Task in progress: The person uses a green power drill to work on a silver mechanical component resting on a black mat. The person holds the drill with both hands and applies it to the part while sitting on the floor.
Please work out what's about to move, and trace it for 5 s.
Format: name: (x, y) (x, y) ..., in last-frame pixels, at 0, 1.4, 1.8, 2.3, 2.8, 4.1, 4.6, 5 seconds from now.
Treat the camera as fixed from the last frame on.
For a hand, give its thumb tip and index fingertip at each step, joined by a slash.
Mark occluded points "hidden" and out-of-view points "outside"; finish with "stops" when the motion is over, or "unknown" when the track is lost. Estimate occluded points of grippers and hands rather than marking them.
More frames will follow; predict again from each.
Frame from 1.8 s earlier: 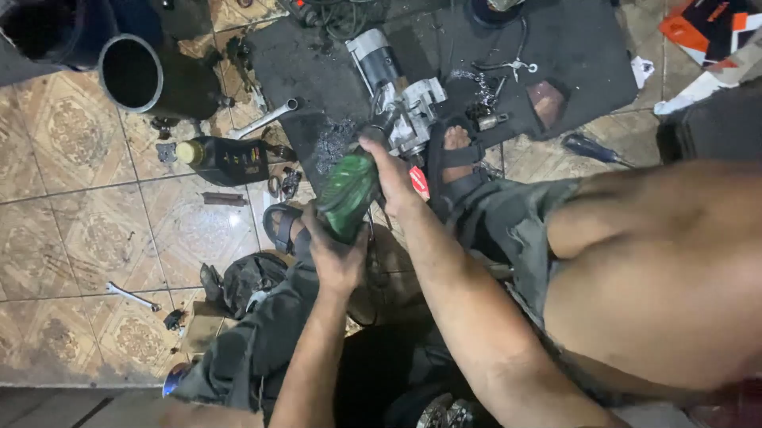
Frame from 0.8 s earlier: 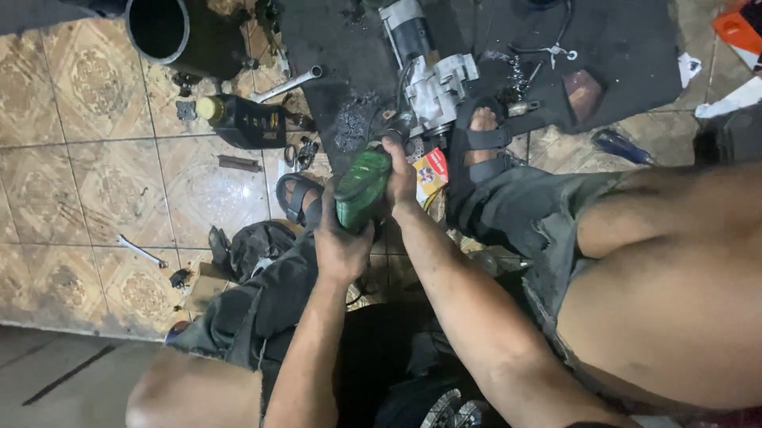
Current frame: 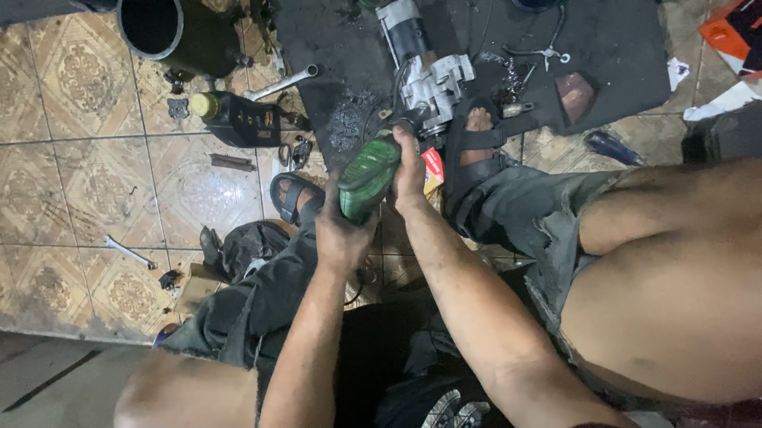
green power drill: (369, 174) (360, 155) (355, 153) (348, 149) (339, 145) (355, 161) (367, 166) (351, 179)
left hand: (374, 205)/(340, 158) (374, 187)/(338, 152) (372, 190)/(348, 167) (366, 178)/(297, 152) (345, 184)/(283, 152) (359, 199)/(300, 169) (369, 205)/(312, 173) (367, 214)/(302, 186)
right hand: (396, 126)/(389, 138) (369, 111)/(368, 131) (362, 106)/(371, 122) (341, 99)/(370, 113) (345, 106)/(361, 130) (362, 126)/(371, 144) (376, 123)/(380, 141) (355, 136)/(359, 163)

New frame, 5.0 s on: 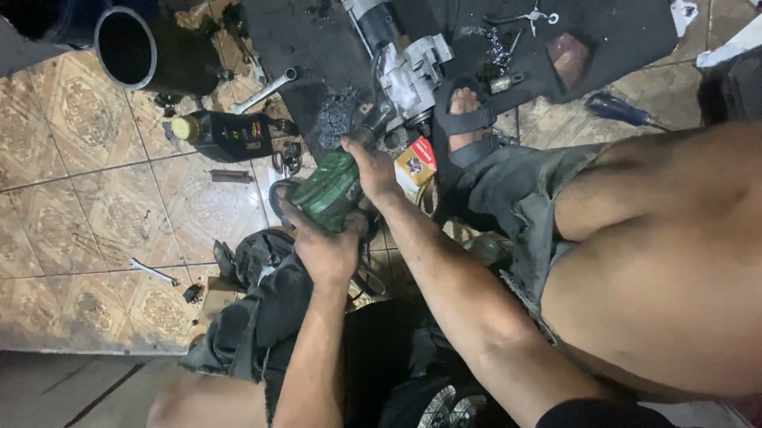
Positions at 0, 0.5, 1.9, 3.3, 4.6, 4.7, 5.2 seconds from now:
green power drill: (333, 182) (345, 189) (334, 172) (335, 164) (331, 173) stops
left hand: (353, 216)/(284, 195) (367, 225)/(339, 198) (344, 203)/(284, 177) (342, 201)/(290, 172) stops
right hand: (328, 138)/(343, 163) (339, 146)/(354, 154) (325, 138)/(349, 153) (328, 126)/(353, 139) (325, 133)/(349, 149) (334, 130)/(361, 147) (336, 128)/(360, 144)

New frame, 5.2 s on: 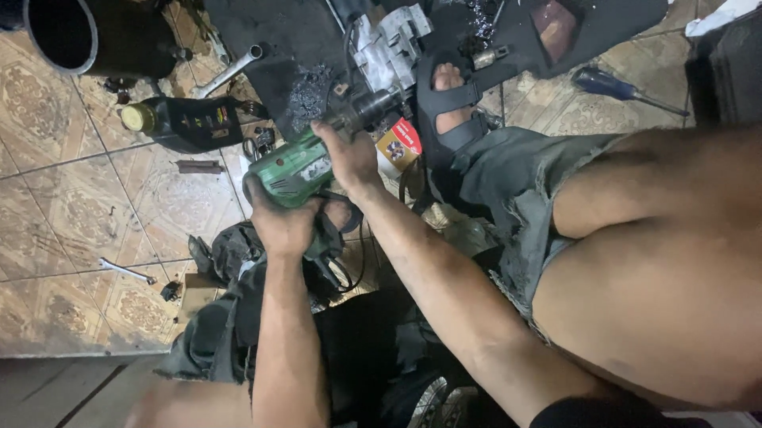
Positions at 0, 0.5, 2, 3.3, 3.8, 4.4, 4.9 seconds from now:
green power drill: (306, 164) (303, 165) (295, 179) (284, 169) stops
left hand: (320, 192)/(264, 166) (317, 193)/(256, 166) (299, 216)/(248, 190) (285, 209)/(243, 180) (290, 207)/(244, 178) (293, 204)/(245, 179) (288, 210)/(243, 180)
right hand: (305, 117)/(334, 132) (299, 119)/(330, 136) (279, 147)/(327, 154) (263, 129)/(310, 136) (261, 134)/(306, 142) (277, 131)/(303, 137) (272, 140)/(313, 143)

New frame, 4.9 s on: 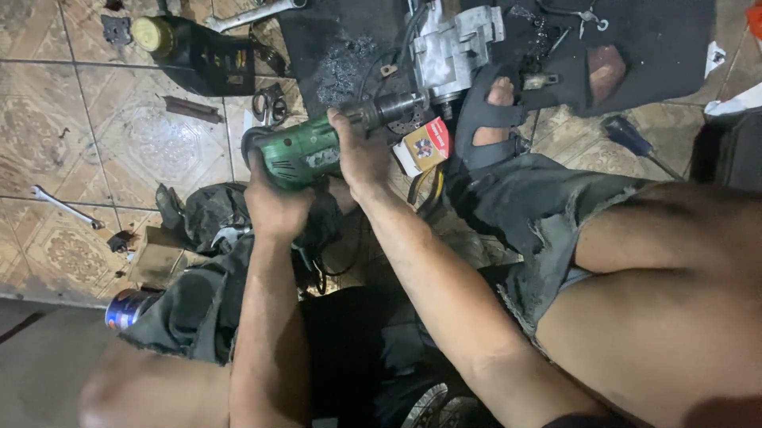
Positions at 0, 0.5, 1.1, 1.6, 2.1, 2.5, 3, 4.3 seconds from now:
green power drill: (316, 147) (312, 149) (307, 152) (340, 139) (331, 144) (331, 145) (331, 147) (317, 147)
left hand: (311, 187)/(265, 142) (311, 189)/(261, 145) (304, 196)/(259, 154) (335, 172)/(282, 123) (330, 184)/(272, 141) (331, 185)/(275, 138) (326, 187)/(271, 146) (314, 181)/(271, 153)
right hand: (321, 108)/(351, 121) (315, 104)/(349, 119) (314, 107)/(350, 122) (350, 97)/(370, 114) (335, 101)/(362, 118) (336, 102)/(360, 117) (333, 102)/(360, 115) (302, 110)/(346, 125)

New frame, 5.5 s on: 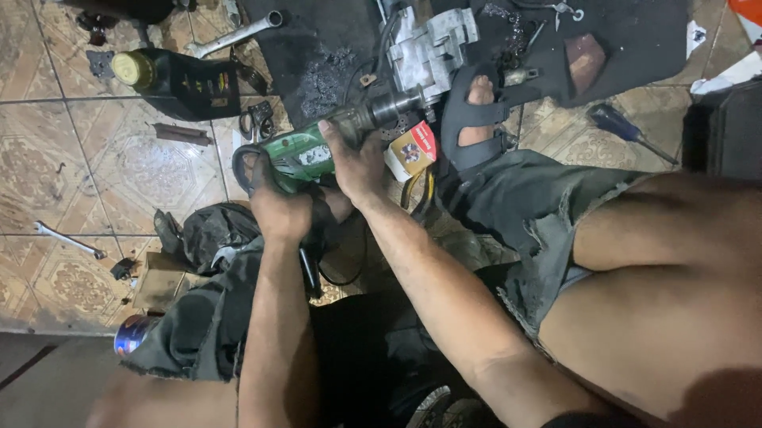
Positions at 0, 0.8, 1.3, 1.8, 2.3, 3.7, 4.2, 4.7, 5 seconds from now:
green power drill: (316, 149) (324, 145) (330, 144) (325, 152) (339, 142) (343, 144) (342, 143) (342, 137) (335, 141)
left hand: (312, 182)/(264, 150) (305, 194)/(272, 158) (312, 192)/(267, 151) (326, 186)/(276, 148) (339, 187)/(287, 150) (339, 189)/(278, 148) (339, 187)/(280, 144) (335, 183)/(278, 142) (332, 189)/(279, 156)
right hand: (321, 121)/(355, 129) (332, 113)/(353, 122) (338, 112)/(358, 125) (339, 113)/(350, 132) (354, 94)/(368, 108) (355, 104)/(365, 114) (348, 106)/(364, 116) (353, 95)/(371, 106) (348, 98)/(366, 105)

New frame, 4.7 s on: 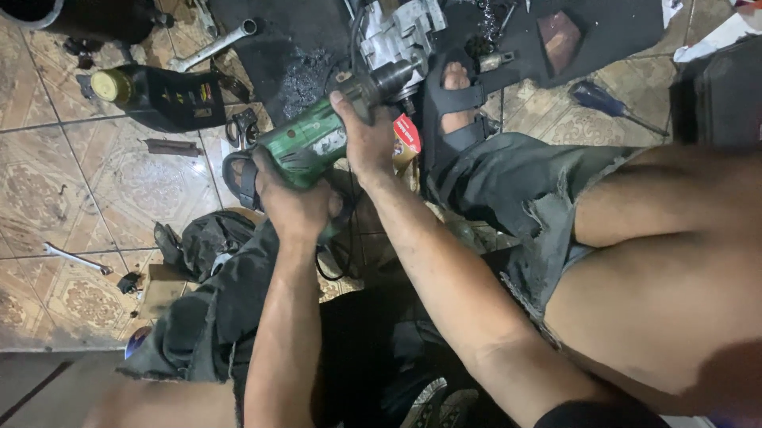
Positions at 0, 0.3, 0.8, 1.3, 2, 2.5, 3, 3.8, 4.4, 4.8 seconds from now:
green power drill: (320, 134) (314, 139) (323, 169) (335, 226) (264, 182) (267, 167) (256, 166) (289, 208) (305, 188) (309, 181)
silver and black starter motor: (394, 30) (394, 30) (394, 30) (394, 30) (361, 14) (347, 3) outside (386, 36) (385, 46) (385, 46)
left hand: (318, 180)/(258, 145) (316, 187)/(262, 158) (346, 219)/(311, 188) (357, 269)/(321, 230) (295, 237)/(288, 218) (287, 219)/(272, 193) (285, 223)/(269, 196) (324, 265)/(302, 226) (347, 226)/(316, 199) (341, 227)/(307, 197)
right hand: (324, 91)/(348, 102) (318, 95)/(342, 101) (326, 112)/(320, 111) (329, 170)/(331, 173) (423, 72)/(385, 12) (381, 69)/outside (349, 22)/(376, 26) (369, 66)/(403, 6) (330, 83)/(370, 92) (277, 99)/(297, 109)

